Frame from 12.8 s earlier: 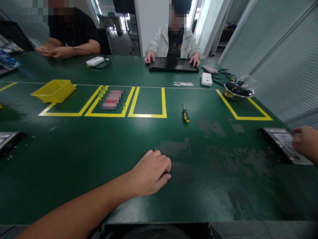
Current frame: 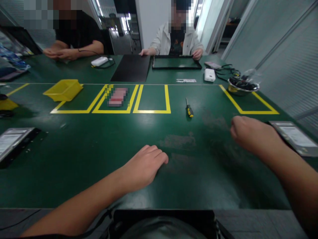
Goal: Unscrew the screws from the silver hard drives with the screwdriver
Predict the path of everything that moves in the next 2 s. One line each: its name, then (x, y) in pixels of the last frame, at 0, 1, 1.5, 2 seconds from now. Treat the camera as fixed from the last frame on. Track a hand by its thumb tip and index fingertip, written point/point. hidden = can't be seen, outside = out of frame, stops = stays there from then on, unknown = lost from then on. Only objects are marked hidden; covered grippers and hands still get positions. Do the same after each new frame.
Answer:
right hand: (232, 127)/(235, 130) (162, 157)/(162, 157) stops

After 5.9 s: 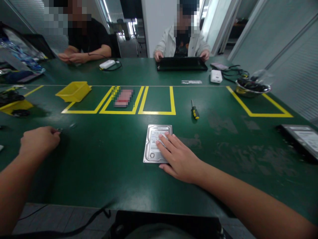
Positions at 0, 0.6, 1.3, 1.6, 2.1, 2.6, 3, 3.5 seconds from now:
small metal screw: (59, 131) (66, 112) (151, 124) (149, 124) (149, 124) (148, 125) (148, 127) (149, 127)
left hand: (61, 131)/(56, 135) (70, 116)/(70, 124) (152, 121)/(151, 121) (148, 123)/(148, 124) (148, 124)/(148, 123) (147, 125)/(148, 123) (148, 126)/(149, 126) (148, 127)/(149, 127)

